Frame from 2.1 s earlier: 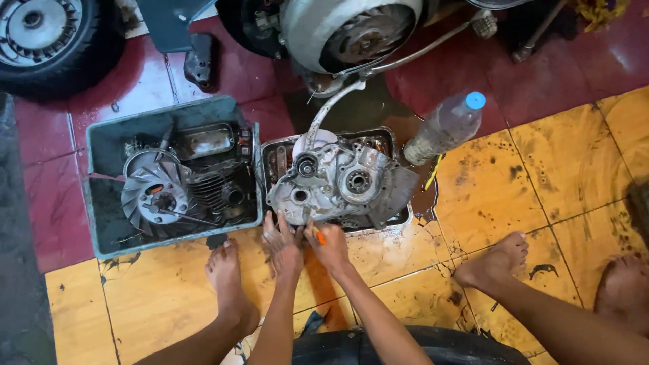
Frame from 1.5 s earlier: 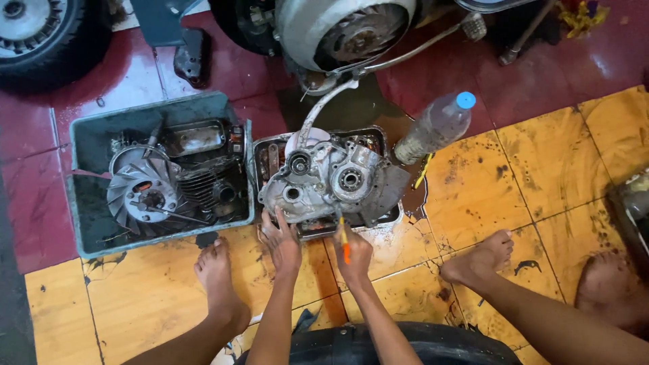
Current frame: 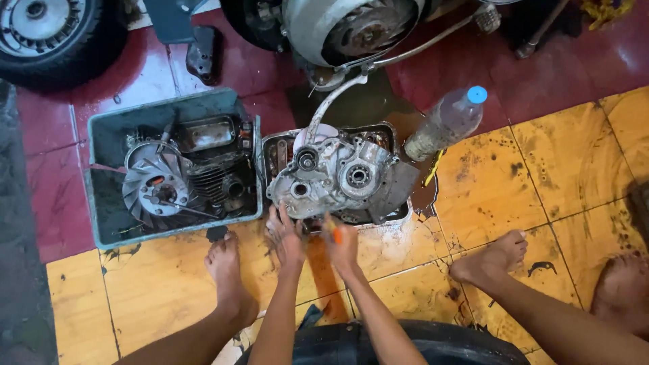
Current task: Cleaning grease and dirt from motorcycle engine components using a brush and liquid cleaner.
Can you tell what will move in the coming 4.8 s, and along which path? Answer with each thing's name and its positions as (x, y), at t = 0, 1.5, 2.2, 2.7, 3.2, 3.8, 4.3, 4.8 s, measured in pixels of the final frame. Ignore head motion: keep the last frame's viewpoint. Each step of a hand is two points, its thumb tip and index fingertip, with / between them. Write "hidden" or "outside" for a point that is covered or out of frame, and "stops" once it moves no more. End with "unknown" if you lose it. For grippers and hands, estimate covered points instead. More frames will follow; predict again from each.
brush with yellow and orange handle: (333, 229) (368, 239) (372, 242) (356, 243) (320, 227) (376, 248) (371, 247) (356, 254)
left hand: (300, 224)/(280, 203) (321, 223)/(312, 203) (319, 222)/(313, 201) (318, 224)/(312, 202) (300, 224)/(289, 207) (330, 225)/(324, 202) (324, 230)/(322, 204) (324, 229)/(322, 203)
right hand: (319, 229)/(320, 230) (362, 228)/(359, 226) (364, 235)/(355, 237) (351, 236)/(346, 228) (306, 229)/(318, 233) (371, 239)/(369, 235) (362, 239)/(365, 233) (347, 247)/(352, 237)

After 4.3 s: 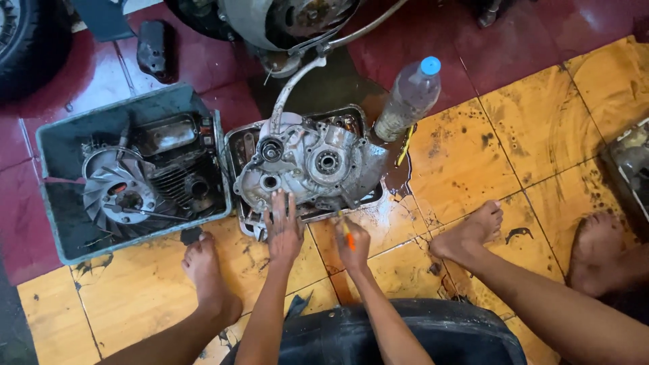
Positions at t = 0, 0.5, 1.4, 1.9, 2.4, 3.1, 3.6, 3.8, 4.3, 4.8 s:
brush with yellow and orange handle: (347, 232) (332, 240) (362, 234) (329, 236) (293, 207) (275, 193) (301, 221) (289, 207) (301, 206) (298, 207)
left hand: (298, 220)/(292, 194) (298, 219)/(292, 193) (295, 217)/(288, 192) (289, 217)/(267, 195) (273, 215)/(245, 196) (285, 218)/(243, 198) (286, 218)/(246, 199) (275, 214)/(242, 200) (285, 217)/(242, 199) (285, 216)/(243, 199)
right hand: (337, 225)/(340, 219) (322, 234)/(326, 224) (353, 226)/(347, 226) (319, 228)/(317, 224) (276, 205)/(270, 213) (265, 193)/(258, 193) (287, 218)/(292, 218) (270, 206)/(263, 220) (291, 205)/(292, 199) (288, 205)/(288, 198)

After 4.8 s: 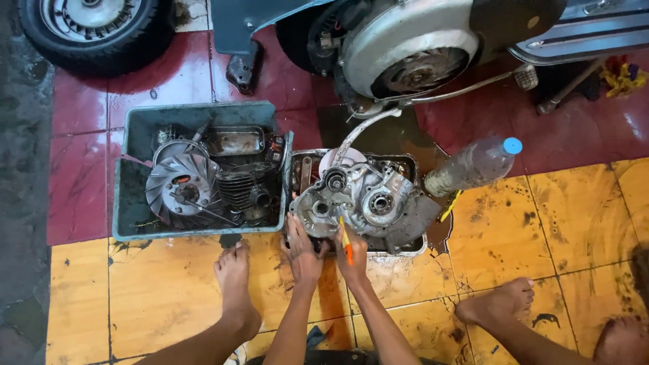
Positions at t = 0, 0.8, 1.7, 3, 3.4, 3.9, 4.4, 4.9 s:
brush with yellow and orange handle: (345, 238) (338, 242) (326, 212) (312, 236) (325, 261) (337, 242) (329, 224) (331, 232)
left hand: (326, 243)/(295, 218) (321, 236)/(296, 218) (312, 250)/(287, 224) (260, 307)/(245, 243) (309, 238)/(295, 223) (313, 239)/(295, 220) stops
right hand: (337, 234)/(337, 227) (320, 236)/(314, 244) (315, 210)/(318, 215) (317, 233)/(306, 225) (323, 260)/(321, 247) (323, 240)/(329, 243) (325, 223)/(327, 212) (317, 235)/(321, 234)

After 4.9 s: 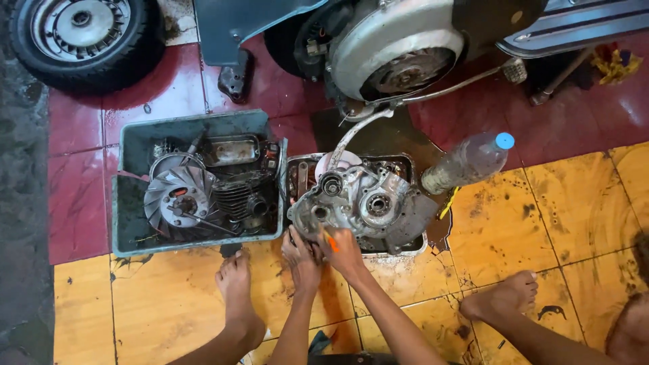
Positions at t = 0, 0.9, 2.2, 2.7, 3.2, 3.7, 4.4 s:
brush with yellow and orange handle: (329, 238) (328, 207) (338, 171) (327, 211) (336, 234) (384, 203) (361, 218)
left hand: (312, 244)/(289, 226) (332, 235)/(306, 203) (328, 211)/(315, 183) (320, 214)/(304, 188) (299, 237)/(296, 212) (316, 239)/(301, 219) (321, 240)/(309, 219)
right hand: (314, 242)/(319, 240) (318, 207)/(323, 207) (328, 177)/(330, 194) (329, 225)/(334, 220) (319, 231)/(314, 251) (370, 190)/(360, 198) (344, 213)/(348, 216)

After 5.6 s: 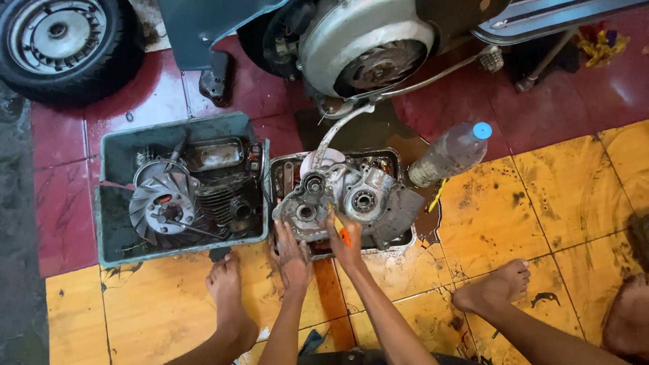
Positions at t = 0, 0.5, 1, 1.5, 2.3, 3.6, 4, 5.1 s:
brush with yellow and orange handle: (341, 229) (313, 231) (314, 236) (317, 244) (333, 245) (354, 240) (317, 245) (334, 247)
right hand: (327, 215)/(322, 225) (303, 227)/(303, 227) (304, 233)/(308, 233) (301, 242)/(314, 253) (323, 232)/(322, 236) (342, 221)/(330, 237) (296, 242)/(305, 257) (323, 239)/(324, 254)

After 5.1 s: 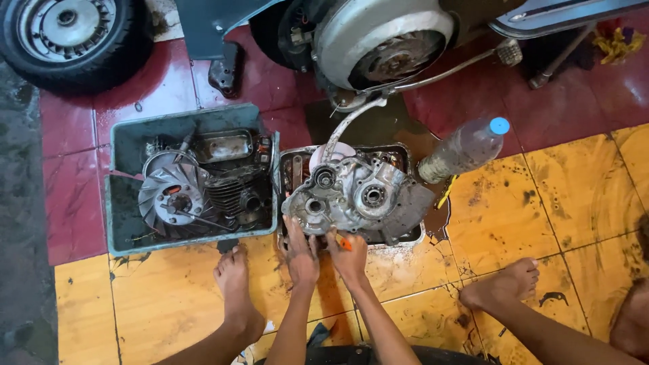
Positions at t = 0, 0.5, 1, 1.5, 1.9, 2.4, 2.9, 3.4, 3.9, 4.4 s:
brush with yellow and orange handle: (342, 241) (361, 219) (369, 194) (362, 224) (357, 232) (339, 236) (343, 236) (351, 238) (354, 238) (327, 238)
right hand: (331, 233)/(332, 248) (349, 203)/(333, 213) (353, 189)/(347, 204) (347, 213)/(348, 228) (343, 224)/(336, 229) (327, 233)/(330, 242) (330, 231)/(327, 220) (340, 224)/(331, 225) (342, 222)/(331, 225) (313, 223)/(305, 236)

